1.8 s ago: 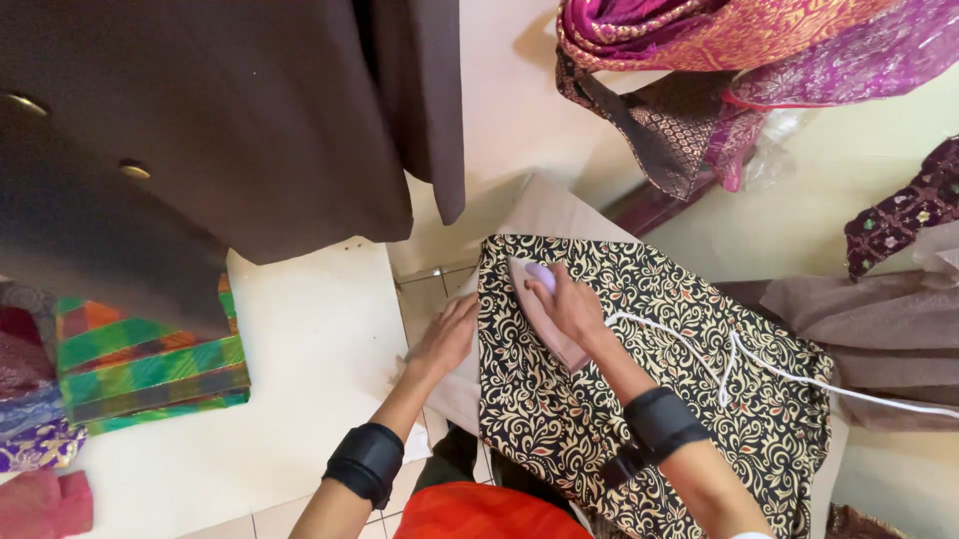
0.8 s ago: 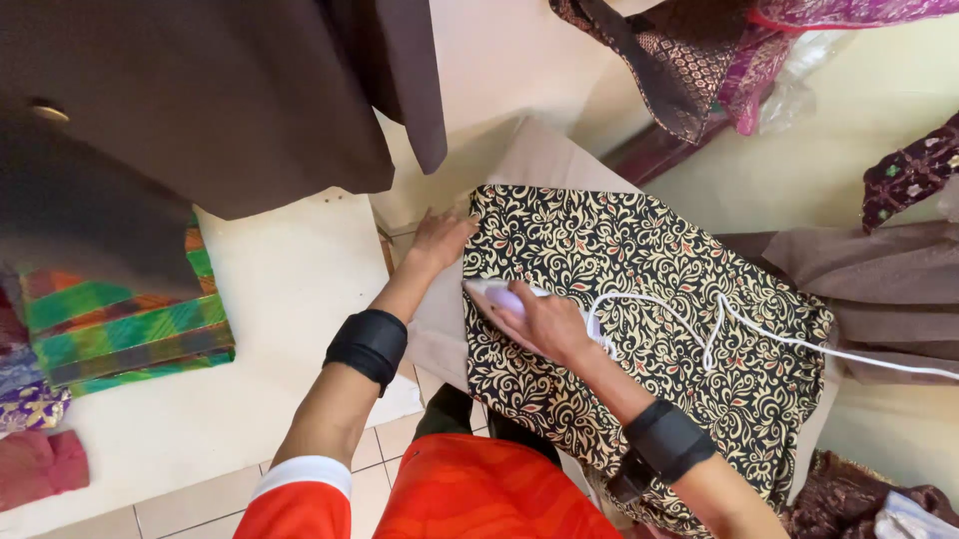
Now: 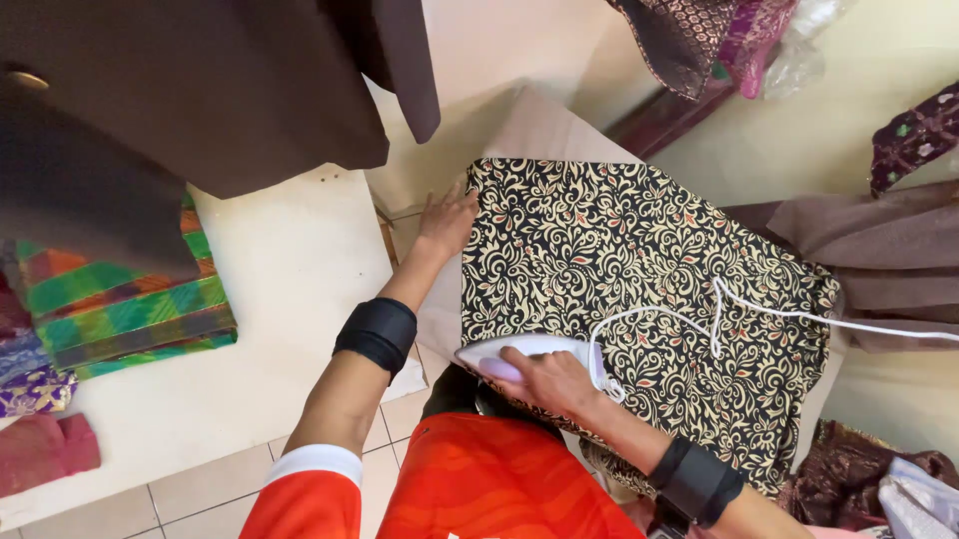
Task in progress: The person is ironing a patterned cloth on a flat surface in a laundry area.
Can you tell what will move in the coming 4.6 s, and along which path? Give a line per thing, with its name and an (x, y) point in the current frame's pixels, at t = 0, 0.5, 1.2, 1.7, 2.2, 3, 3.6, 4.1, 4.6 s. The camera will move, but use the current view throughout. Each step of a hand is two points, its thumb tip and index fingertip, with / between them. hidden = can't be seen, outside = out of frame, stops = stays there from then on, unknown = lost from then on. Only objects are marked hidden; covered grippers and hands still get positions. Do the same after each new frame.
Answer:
white and lilac corded iron: (532, 364) (533, 324) (542, 367) (567, 397) (593, 422) (660, 461) (726, 509) (746, 527) (696, 469)
left hand: (461, 219)/(474, 201) (458, 278)/(473, 247) (458, 320)/(474, 298) (459, 329)/(475, 307) (469, 362)/(469, 306) (491, 355)/(503, 317) (540, 419)/(568, 362) (542, 430)/(569, 368) (569, 402)/(576, 348)
right hand: (501, 384)/(506, 355) (505, 322)/(516, 301) (513, 361)/(524, 337) (538, 389)/(552, 367) (566, 407)/(581, 378) (627, 458)/(642, 430) (687, 499)/(701, 481) (705, 511)/(721, 495) (665, 460)/(678, 442)

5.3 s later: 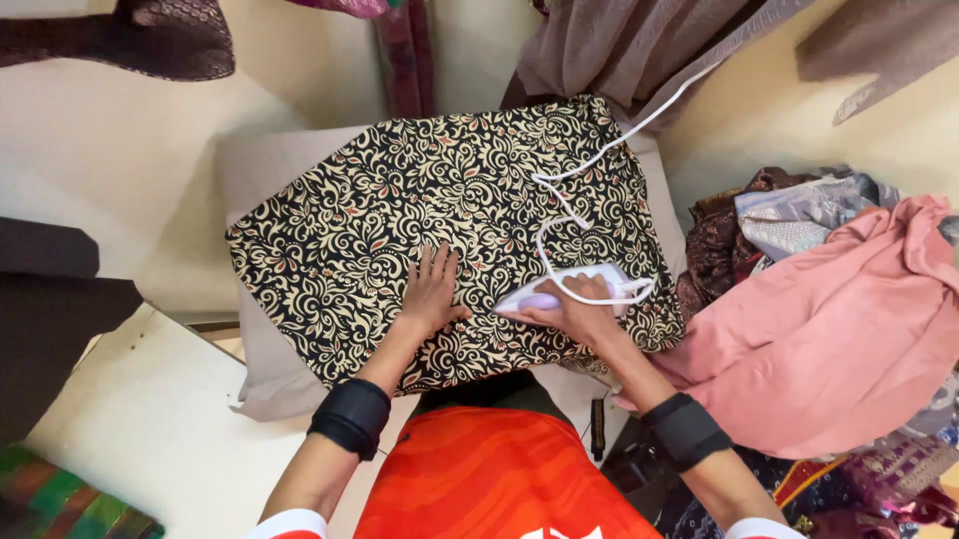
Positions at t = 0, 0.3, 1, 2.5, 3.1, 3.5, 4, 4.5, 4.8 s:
white and lilac corded iron: (565, 296) (614, 276) (588, 253) (598, 236) (552, 230) (586, 202) (560, 186) (536, 185) (579, 161)
left hand: (466, 313)/(451, 252) (463, 317)/(454, 250) (465, 318)/(453, 252) (460, 320)/(445, 249) (454, 319)/(438, 250) (451, 318)/(435, 250) (450, 322)/(432, 253) (481, 272)/(445, 226) (475, 275)/(442, 224)
right hand: (531, 313)/(542, 292) (581, 290)/(598, 266) (551, 258)/(569, 239) (560, 250)/(571, 229) (513, 235)/(515, 217) (549, 203)/(555, 183) (533, 185)/(532, 161) (500, 193)/(505, 173) (550, 168)/(555, 145)

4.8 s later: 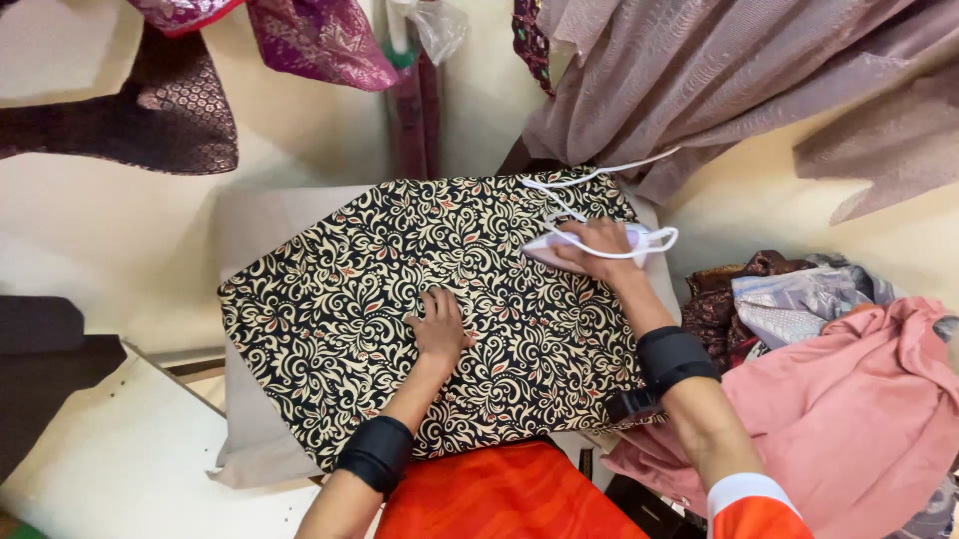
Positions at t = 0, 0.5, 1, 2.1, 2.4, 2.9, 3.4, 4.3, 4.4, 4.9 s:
white and lilac corded iron: (586, 247) (515, 253) (542, 238) (531, 214) (539, 204) (545, 198) (496, 201) (493, 193) (515, 187) (483, 200)
right hand: (556, 252)/(562, 228) (478, 261)/(485, 243) (507, 236)/(517, 211) (493, 216)/(503, 190) (502, 200)/(513, 172) (510, 190)/(519, 160) (456, 199)/(471, 178) (448, 191)/(460, 173) (472, 186)/(484, 164) (439, 194)/(453, 177)

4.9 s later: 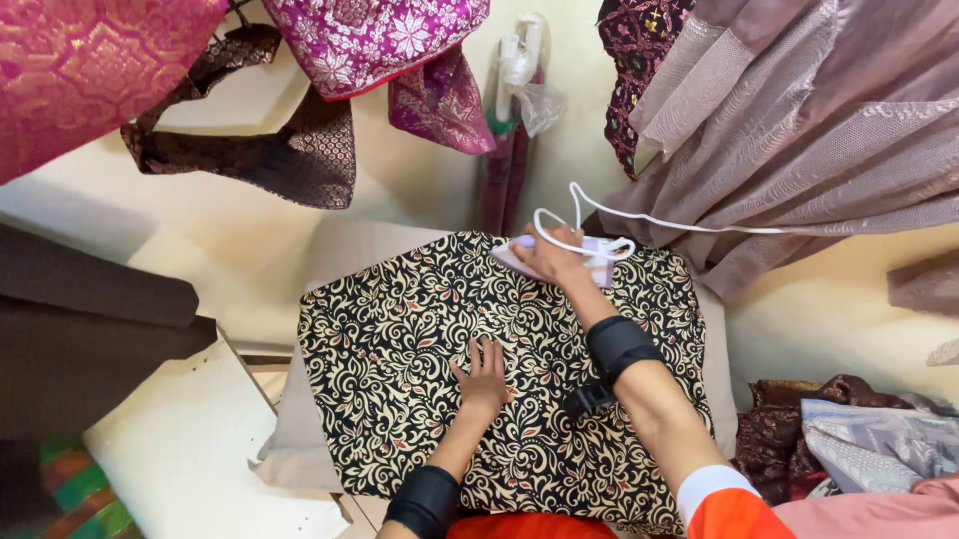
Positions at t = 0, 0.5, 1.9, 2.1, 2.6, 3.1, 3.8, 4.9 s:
white and lilac corded iron: (553, 260) (569, 263) (471, 264) (431, 264) (520, 279) (400, 278) (408, 293) (339, 293)
left hand: (513, 395)/(495, 341) (511, 396)/(490, 343) (402, 369)/(372, 317) (400, 371)/(369, 318) (397, 365)/(366, 317) (367, 396)/(339, 344) (368, 391)/(343, 341) (357, 390)/(331, 336)
right hand: (512, 248)/(527, 233) (535, 252)/(551, 233) (430, 258)/(445, 240) (390, 262)/(406, 244) (484, 264)/(502, 253) (356, 277)/(372, 257) (366, 286)/(383, 268) (292, 293)/(314, 274)

